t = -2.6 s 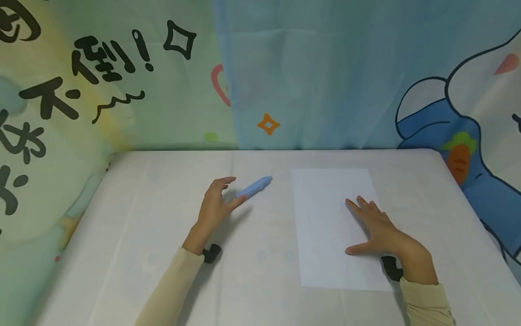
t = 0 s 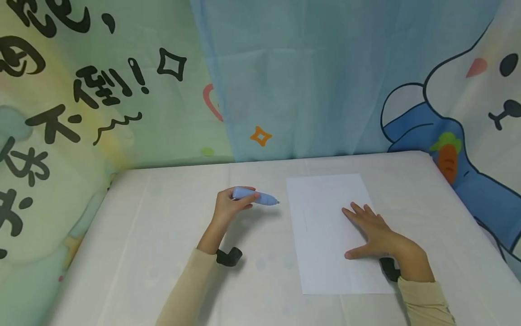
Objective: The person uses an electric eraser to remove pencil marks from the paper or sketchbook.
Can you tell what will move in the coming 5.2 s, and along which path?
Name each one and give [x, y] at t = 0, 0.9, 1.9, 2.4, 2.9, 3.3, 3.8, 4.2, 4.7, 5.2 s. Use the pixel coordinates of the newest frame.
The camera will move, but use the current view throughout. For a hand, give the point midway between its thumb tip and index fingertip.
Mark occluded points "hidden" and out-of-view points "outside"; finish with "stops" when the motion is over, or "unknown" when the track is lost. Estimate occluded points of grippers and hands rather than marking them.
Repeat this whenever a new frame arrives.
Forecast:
light blue electric eraser: [255, 197] [255, 196] [260, 197] [263, 199] [263, 199] [263, 198] [264, 199] [266, 199] [275, 196] [280, 194]
left hand: [274, 191] [275, 190] [283, 195] [285, 197] [285, 196] [285, 195] [286, 197] [288, 196] [297, 194] [302, 192]

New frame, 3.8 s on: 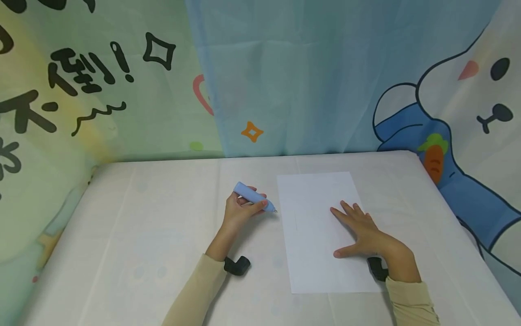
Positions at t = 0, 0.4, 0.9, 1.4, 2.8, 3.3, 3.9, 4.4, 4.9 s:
light blue electric eraser: [255, 197] [257, 196] [266, 194] [271, 191] [276, 190] stops
left hand: [278, 194] [280, 194] [288, 191] [294, 189] [299, 189] stops

